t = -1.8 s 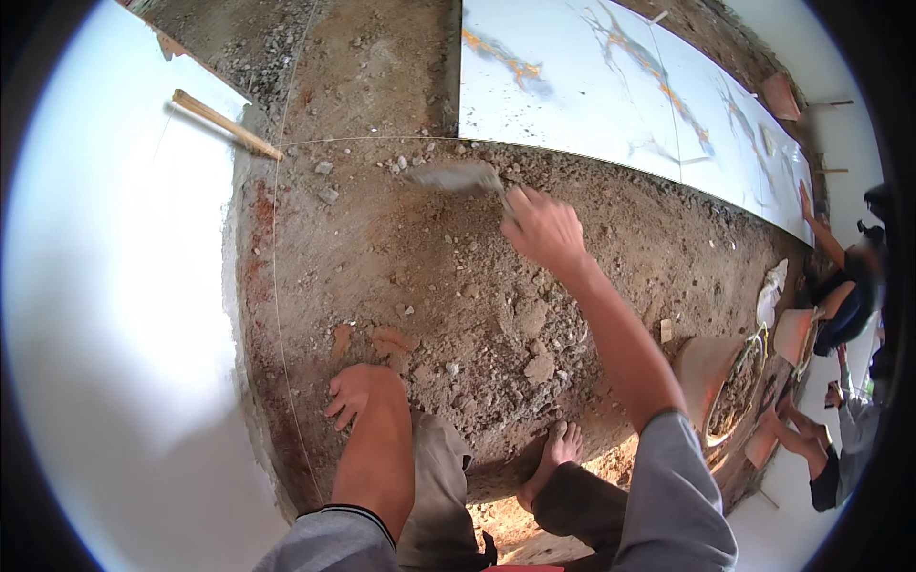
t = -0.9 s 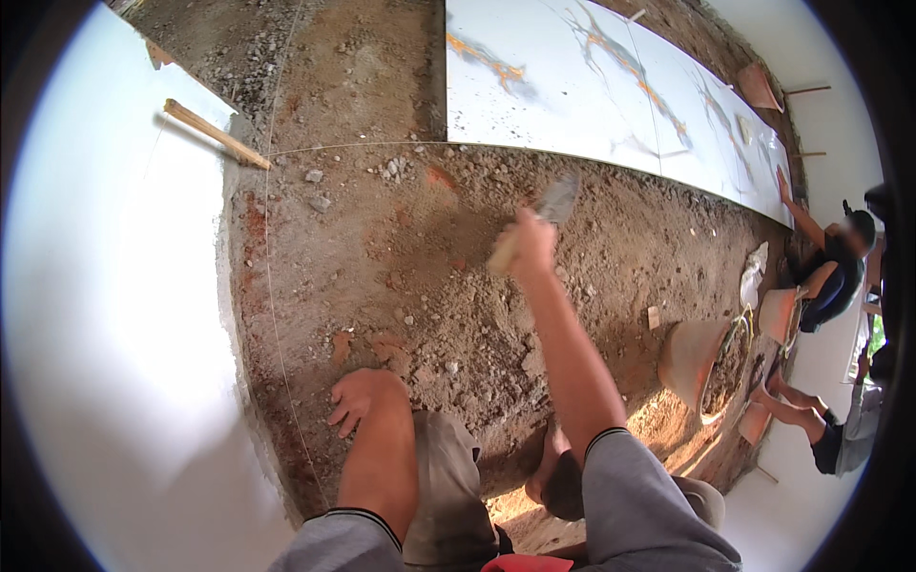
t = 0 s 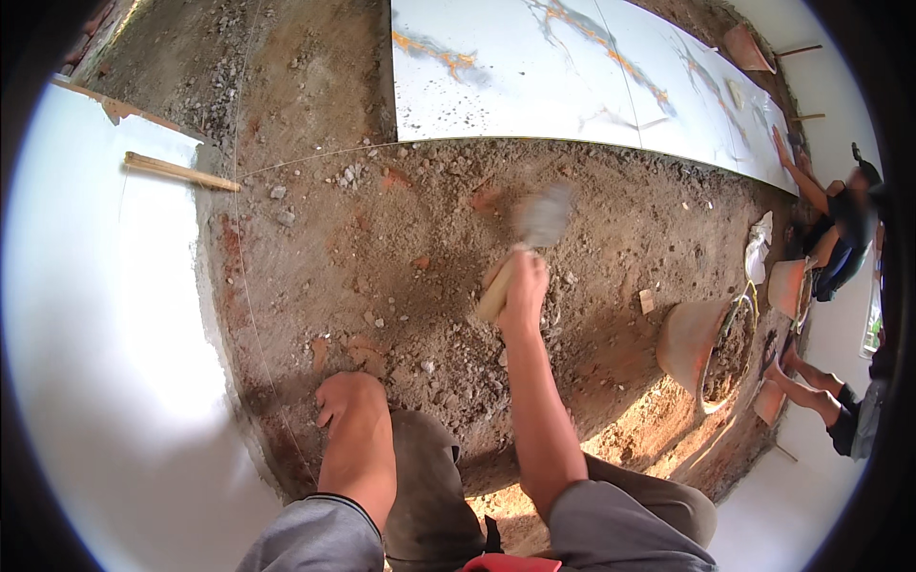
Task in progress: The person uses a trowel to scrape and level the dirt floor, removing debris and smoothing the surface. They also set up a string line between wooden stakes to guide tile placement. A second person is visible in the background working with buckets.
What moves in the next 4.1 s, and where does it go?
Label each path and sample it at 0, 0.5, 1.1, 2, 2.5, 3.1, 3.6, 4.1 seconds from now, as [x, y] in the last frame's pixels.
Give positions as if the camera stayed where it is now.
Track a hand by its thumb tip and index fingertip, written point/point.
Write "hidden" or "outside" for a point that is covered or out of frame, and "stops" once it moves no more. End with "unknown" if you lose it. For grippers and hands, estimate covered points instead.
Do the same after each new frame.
metal trowel with wooden handle: [532, 236] [379, 240] [471, 291] [453, 245] [509, 244] [488, 246] [426, 239] [491, 249]
right hand: [504, 254]/[503, 259] [380, 280]/[392, 280] [513, 283]/[517, 276] [481, 273]/[482, 259] [529, 282]/[529, 269] [516, 290]/[514, 277] [457, 275]/[462, 264] [509, 277]/[514, 270]

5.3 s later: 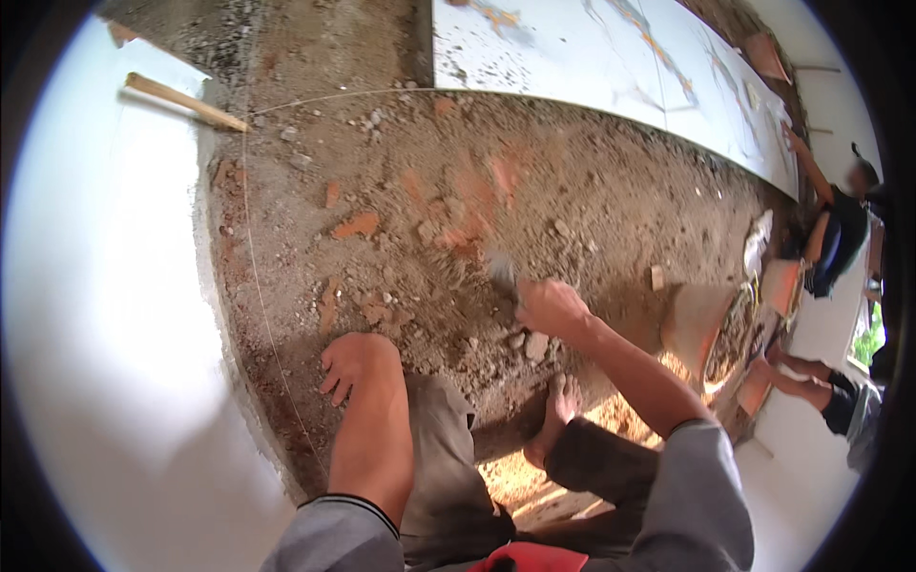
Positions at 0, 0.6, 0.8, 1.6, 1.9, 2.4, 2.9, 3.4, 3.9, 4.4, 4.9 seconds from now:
metal trowel with wooden handle: [504, 279] [509, 169] [529, 190] [583, 195] [598, 188] [546, 176] [492, 175] [503, 176] [510, 189] [574, 205] [479, 211]
left hand: [330, 354]/[325, 373] [326, 343]/[313, 359] [326, 344]/[313, 360] [330, 356]/[316, 370] [333, 359]/[319, 372] [347, 377]/[332, 382] [331, 360]/[319, 372] [327, 359]/[316, 373] [326, 356]/[315, 370] [332, 353]/[321, 367] [332, 342]/[319, 355]
right hand: [529, 301]/[530, 299] [479, 168]/[475, 171] [513, 202]/[505, 210] [530, 164]/[523, 174] [564, 177]/[553, 186] [514, 168]/[508, 176] [467, 169]/[460, 178] [483, 193]/[474, 203] [478, 209]/[474, 223] [543, 237]/[543, 239] [461, 245]/[466, 246]

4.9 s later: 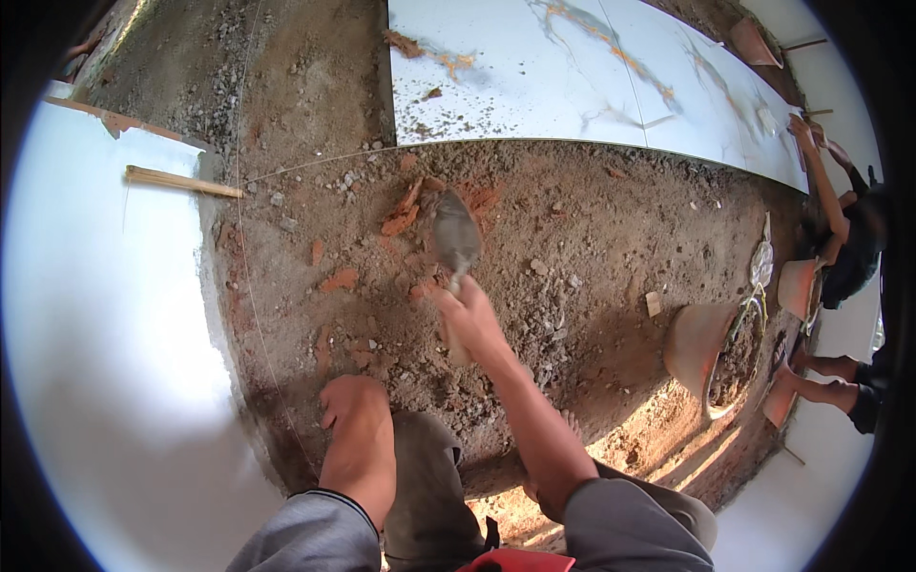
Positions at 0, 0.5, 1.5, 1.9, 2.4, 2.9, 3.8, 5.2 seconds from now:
metal trowel with wooden handle: [457, 257] [349, 272] [445, 258] [369, 261] [266, 257] [355, 248] [445, 369] [393, 297]
left hand: [338, 381]/[327, 394] [337, 381]/[324, 392] [340, 392]/[333, 412] [341, 392]/[337, 413] [343, 390]/[342, 412] [364, 431]/[339, 412] [400, 529]/[382, 527] outside
right hand: [441, 291]/[447, 291] [341, 300]/[339, 308] [437, 297]/[443, 299] [373, 296]/[379, 275] [306, 274]/[308, 259] [397, 290]/[400, 259] [405, 382]/[382, 370] [442, 308]/[431, 281]

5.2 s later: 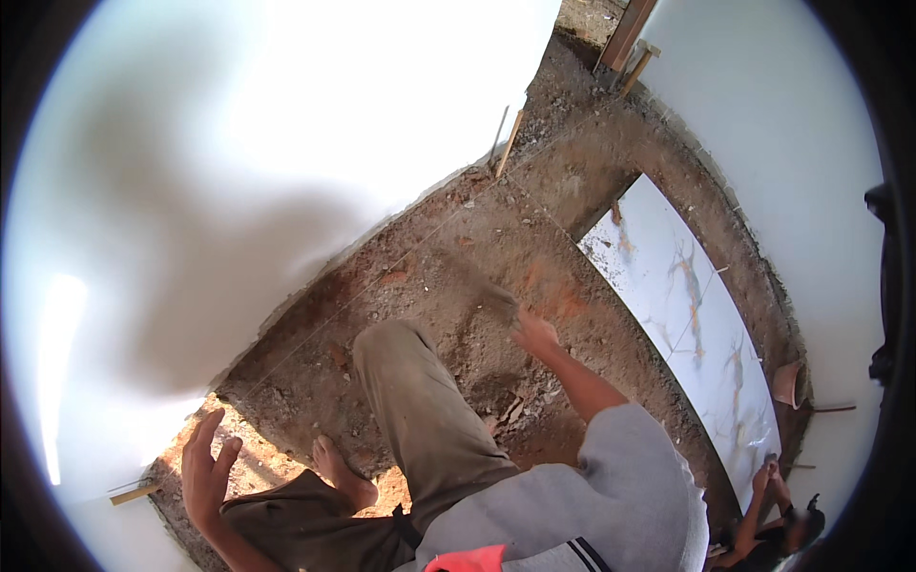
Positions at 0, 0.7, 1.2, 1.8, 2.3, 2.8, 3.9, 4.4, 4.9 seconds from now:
metal trowel with wooden handle: [497, 299] [473, 316] [391, 330] hidden hidden hidden hidden hidden hidden
thin white guide string: [351, 300] [351, 300] [351, 300] [351, 300] [351, 300] [351, 300] [351, 300] [351, 300] [169, 476]
left hand: [237, 445]/[219, 415] [248, 504]/[224, 469] [212, 506]/[192, 480] [264, 498]/[250, 482] [241, 461]/[234, 452] [202, 451]/[200, 441] unknown
right hand: [511, 331]/[519, 315] [501, 344]/[501, 332] [419, 348]/[422, 336] [403, 366]/[412, 359] [378, 382]/[387, 377] [326, 425]/[330, 418] [158, 559]/[160, 565] [211, 542]/[212, 543] [165, 473]/[164, 470]

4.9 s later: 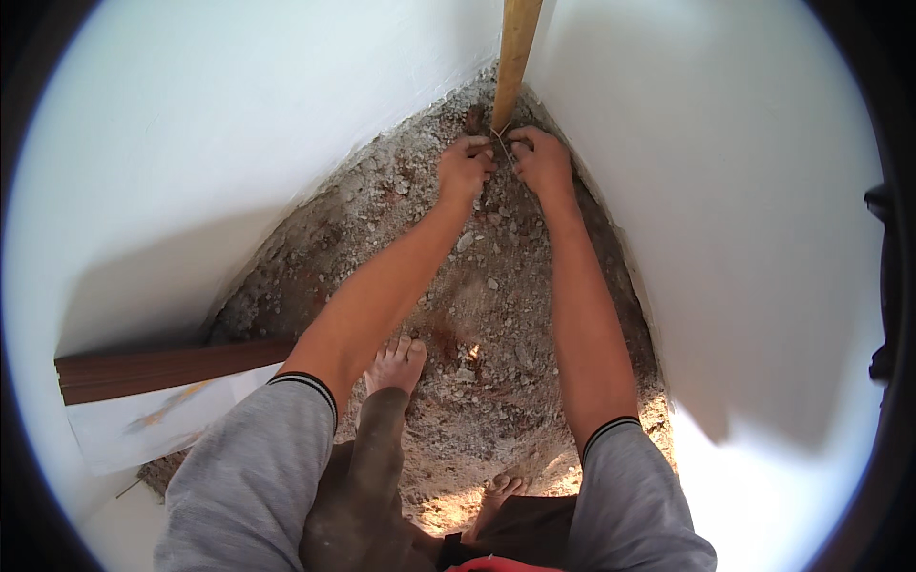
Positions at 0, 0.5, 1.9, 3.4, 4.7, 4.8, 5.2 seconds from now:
left hand: [489, 151]/[488, 143] [488, 143]/[493, 142] [484, 127]/[485, 131] [490, 132]/[485, 126] [489, 124]/[483, 120] [488, 122]/[483, 119] [486, 135]/[480, 126]
right hand: [515, 144]/[516, 136] [500, 141]/[503, 139] [500, 128]/[498, 132] [497, 131]/[494, 132] [509, 138]/[505, 145] [510, 139]/[507, 148] [495, 128]/[494, 132]

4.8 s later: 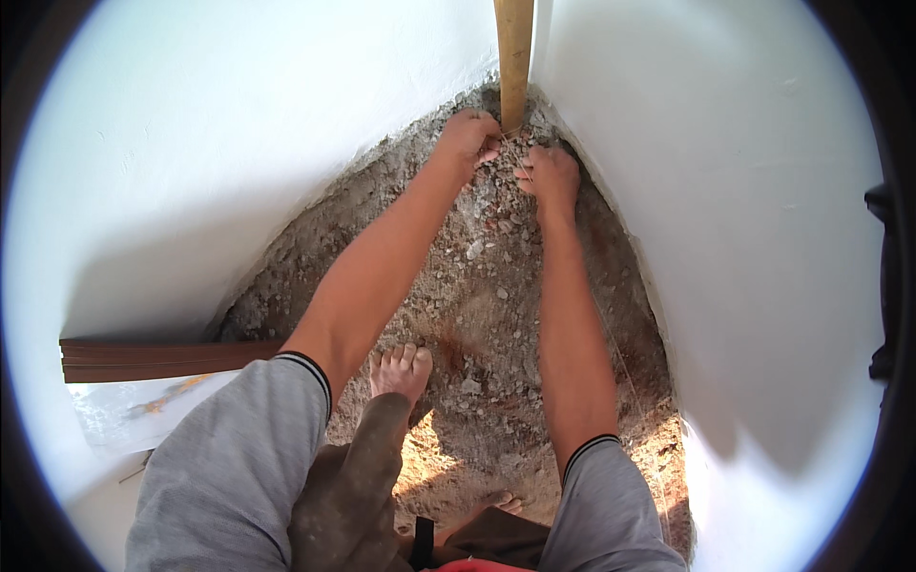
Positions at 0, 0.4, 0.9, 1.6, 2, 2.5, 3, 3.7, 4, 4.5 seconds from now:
thin white guide string: [515, 149] [503, 144] [515, 145] [498, 158] [485, 165] [516, 143] [516, 153] [509, 164] [524, 164] [533, 179]
left hand: [501, 126]/[496, 123] [500, 139]/[493, 131] [503, 135]/[497, 129] [487, 165]/[483, 152] [469, 145]/[464, 134] [484, 115]/[478, 110] [481, 120]/[477, 114] [496, 173]/[490, 172] [511, 165]/[505, 171] [507, 145]/[508, 151]
right hand: [524, 144]/[521, 153] [509, 133]/[508, 137] [523, 140]/[522, 143] [500, 157]/[506, 151] [493, 181]/[499, 173] [534, 149]/[537, 148] [533, 171]/[537, 164] [524, 155]/[528, 156] [536, 170]/[533, 177] [545, 188]/[543, 191]

